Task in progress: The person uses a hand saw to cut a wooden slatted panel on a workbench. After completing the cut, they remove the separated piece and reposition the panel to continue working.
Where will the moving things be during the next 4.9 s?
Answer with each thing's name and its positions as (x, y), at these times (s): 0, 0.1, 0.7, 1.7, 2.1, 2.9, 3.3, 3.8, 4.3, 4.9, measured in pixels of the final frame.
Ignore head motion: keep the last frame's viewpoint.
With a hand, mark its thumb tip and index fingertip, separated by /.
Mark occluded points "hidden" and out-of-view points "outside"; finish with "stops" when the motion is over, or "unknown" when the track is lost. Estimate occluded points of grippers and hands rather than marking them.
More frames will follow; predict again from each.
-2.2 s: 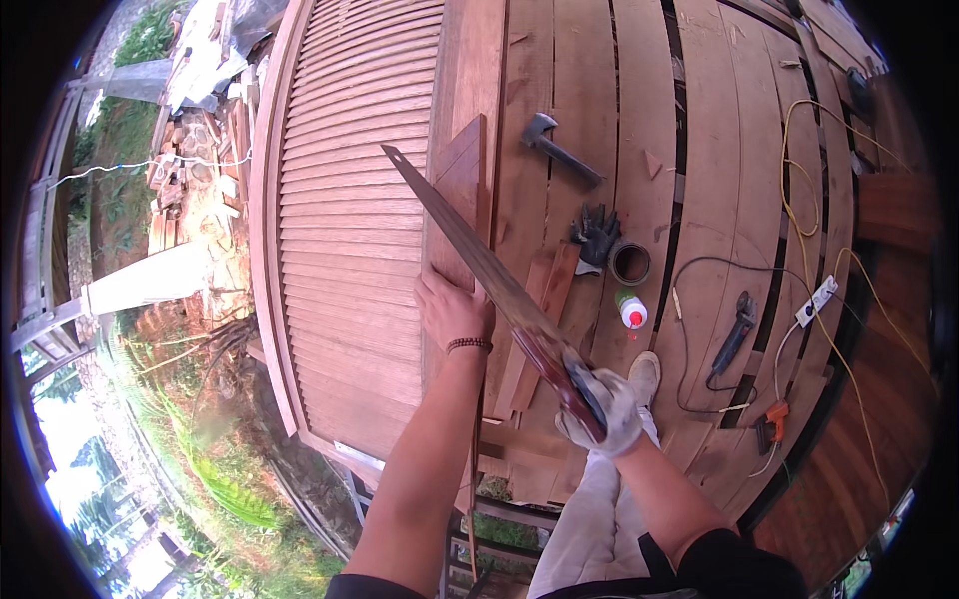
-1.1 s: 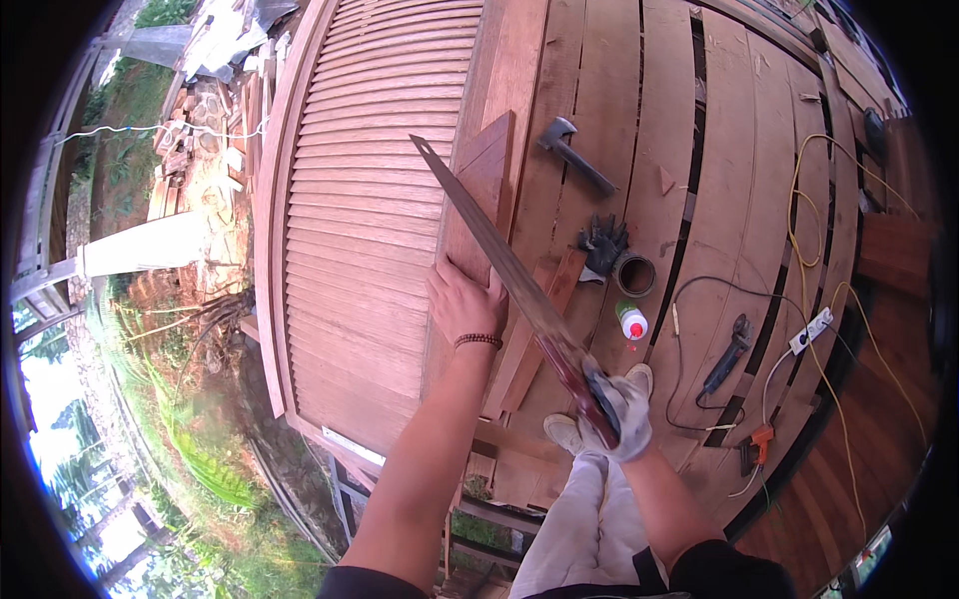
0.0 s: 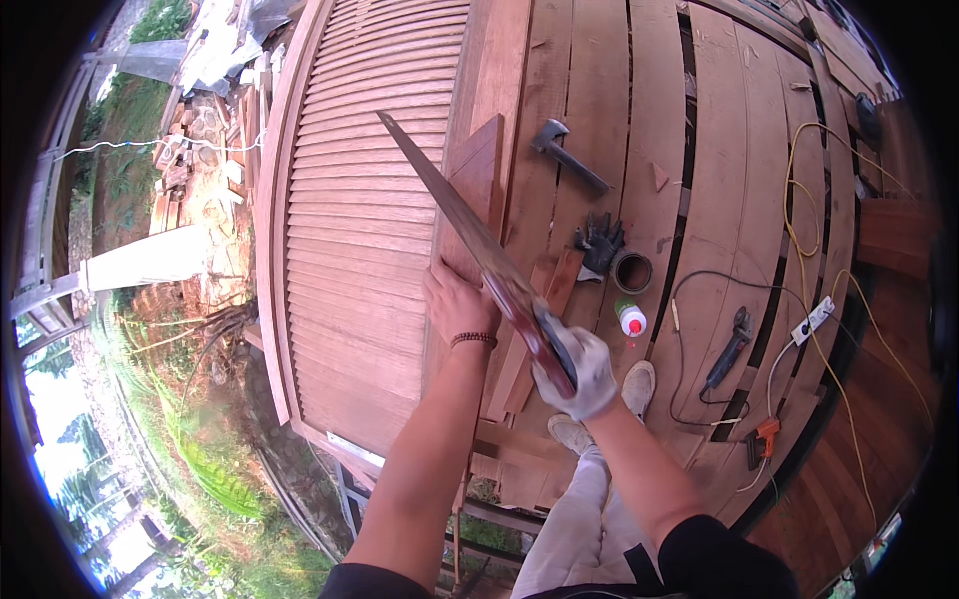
hand saw with wooden handle: (478, 241) (503, 284) (505, 271) (472, 221) (492, 248) (528, 313) (530, 327) (519, 324) (516, 308) (461, 219)
left hand: (486, 274)/(437, 261) (484, 275)/(434, 264) (487, 271)/(437, 260) (488, 271)/(441, 258) (484, 258)/(441, 251) (464, 261)/(438, 262) (457, 259)/(433, 261) (453, 260)/(426, 259) (454, 264)/(432, 265) (465, 267)/(437, 258)
right hand: (541, 362)/(547, 320) (570, 401)/(576, 370) (568, 391)/(571, 358) (532, 347)/(537, 306) (556, 370)/(558, 341) (586, 428)/(593, 410) (593, 451)/(599, 430) (582, 439)/(591, 418) (579, 432)/(590, 405) (510, 332)/(518, 287)

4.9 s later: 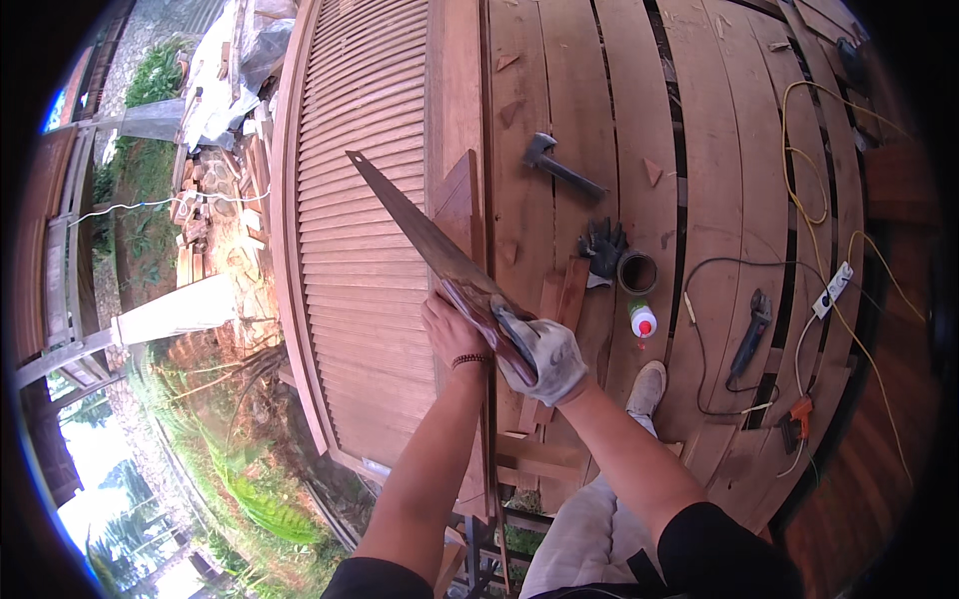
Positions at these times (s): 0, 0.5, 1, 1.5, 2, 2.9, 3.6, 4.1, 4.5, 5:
hand saw with wooden handle: (442, 258) (446, 257) (448, 261) (459, 277) (472, 299) (500, 290) (505, 291) (475, 272) (463, 259) (479, 284)
left hand: (462, 297)/(436, 292) (464, 293)/(439, 290) (457, 297)/(438, 295) (456, 296)/(437, 296) (453, 298)/(434, 299) (490, 283)/(439, 282) (493, 278)/(443, 275) (491, 285)/(439, 276) (488, 292)/(440, 281) (482, 292)/(436, 283)
right hand: (503, 353)/(502, 312) (514, 362)/(515, 323) (507, 363)/(509, 323) (522, 381)/(522, 341) (542, 407)/(544, 376) (569, 386)/(562, 365) (572, 388)/(568, 368) (541, 369)/(534, 346) (535, 373)/(534, 336) (544, 388)/(542, 355)

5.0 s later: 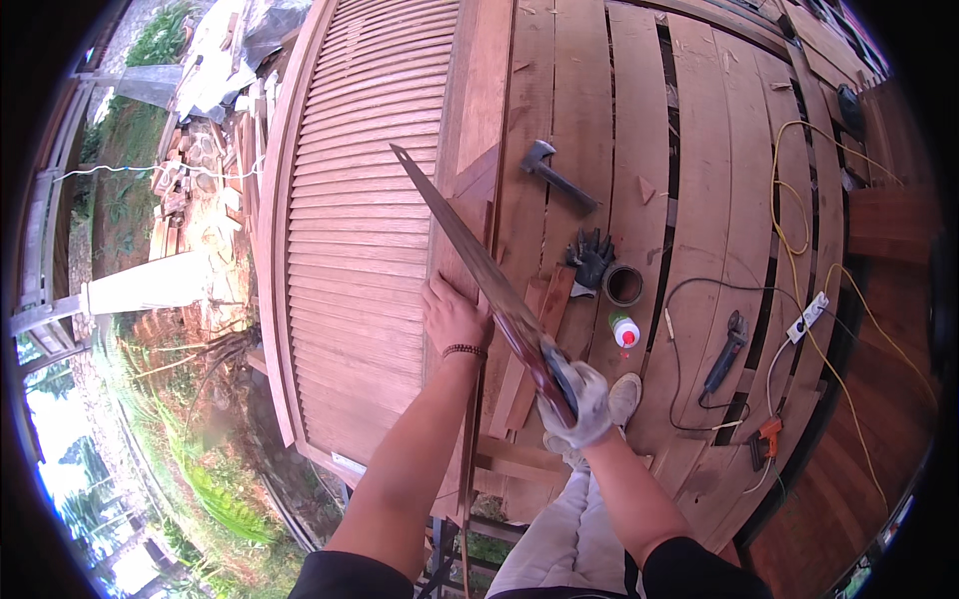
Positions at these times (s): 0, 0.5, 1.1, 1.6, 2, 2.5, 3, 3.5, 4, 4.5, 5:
hand saw with wooden handle: (487, 274) (505, 313) (501, 299) (476, 259) (500, 293) (484, 270) (472, 255) (463, 242) (471, 246) (477, 276) (500, 306)
right hand: (541, 387)/(546, 352) (565, 427)/(569, 401) (560, 423)/(570, 395) (537, 376)/(542, 337) (560, 409)/(561, 385) (544, 381)/(548, 346) (530, 364)/(534, 331) (528, 367)/(533, 327) (522, 356)/(529, 312) (541, 387)/(545, 353) (568, 418)/(571, 393)

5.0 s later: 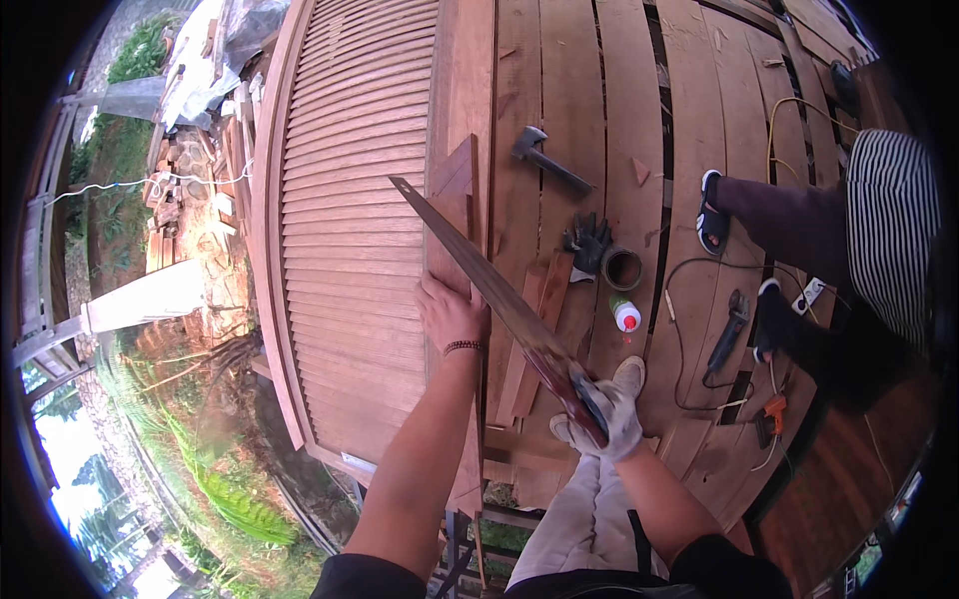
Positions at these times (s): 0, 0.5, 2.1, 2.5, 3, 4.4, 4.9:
hand saw with wooden handle: (502, 298) (519, 318) (465, 232) (455, 221) (465, 236) (492, 279) (500, 284)
right hand: (574, 408)/(576, 383) (584, 413)/(586, 390) (528, 354)/(527, 315) (523, 341)/(525, 307) (527, 352)/(531, 313) (557, 384)/(559, 356) (562, 391)/(559, 368)

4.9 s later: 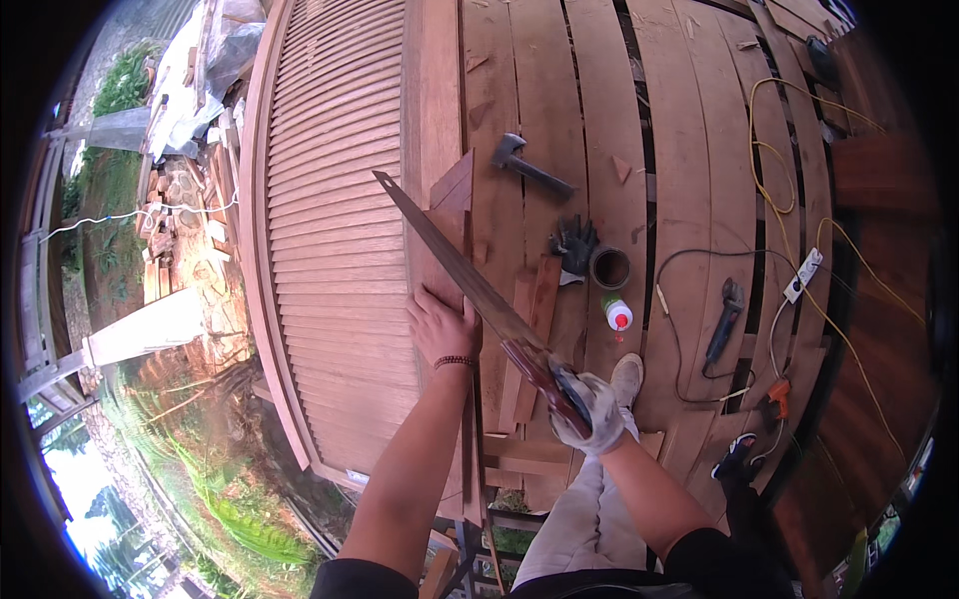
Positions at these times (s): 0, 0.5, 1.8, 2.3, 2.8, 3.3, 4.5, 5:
hand saw with wooden handle: (482, 297) (445, 242) (473, 241) (463, 248) (476, 270) (478, 293) (444, 249) (488, 302)
left hand: (466, 296)/(416, 286) (475, 287)/(423, 279) (485, 268)/(436, 267) (483, 270)/(433, 270) (479, 281)/(427, 277) (462, 290)/(414, 283) (469, 289)/(420, 281) (466, 292)/(415, 286)
right hand: (553, 397)/(546, 375) (508, 337)/(500, 307) (554, 333)/(553, 294) (544, 333)/(538, 296) (552, 374)/(544, 350) (555, 398)/(555, 374) (530, 364)/(527, 325) (551, 396)/(553, 357)

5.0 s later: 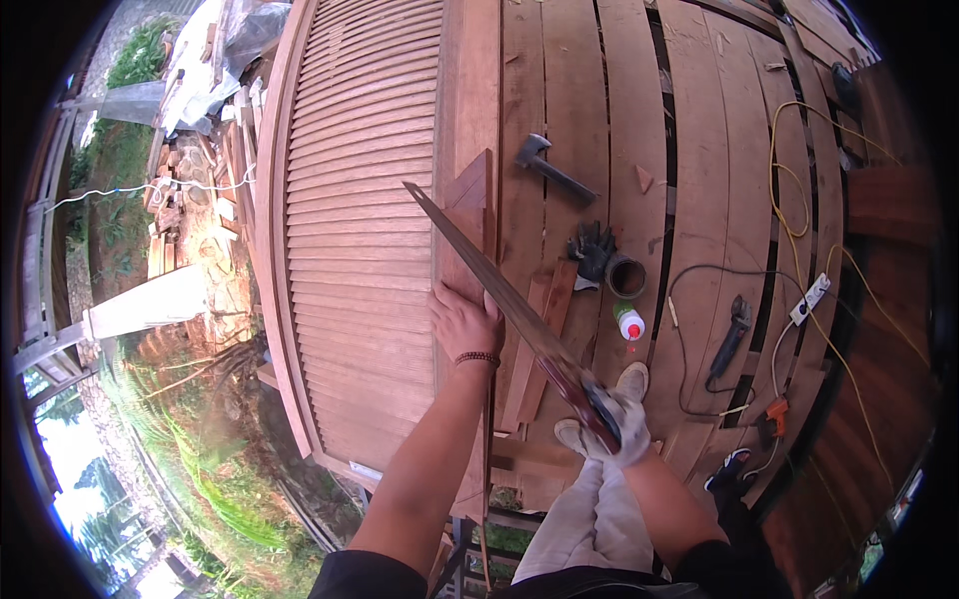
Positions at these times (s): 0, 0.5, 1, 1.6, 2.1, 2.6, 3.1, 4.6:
hand saw with wooden handle: (514, 307) (525, 314) (486, 258) (522, 306) (540, 324) (497, 270) (476, 239) (491, 262)
right hand: (568, 404)/(575, 367) (581, 406)/(580, 378) (560, 382)/(560, 358) (583, 405)/(577, 379) (592, 406)/(588, 377) (564, 380)/(557, 353) (544, 353)/(545, 322) (565, 381)/(565, 358)

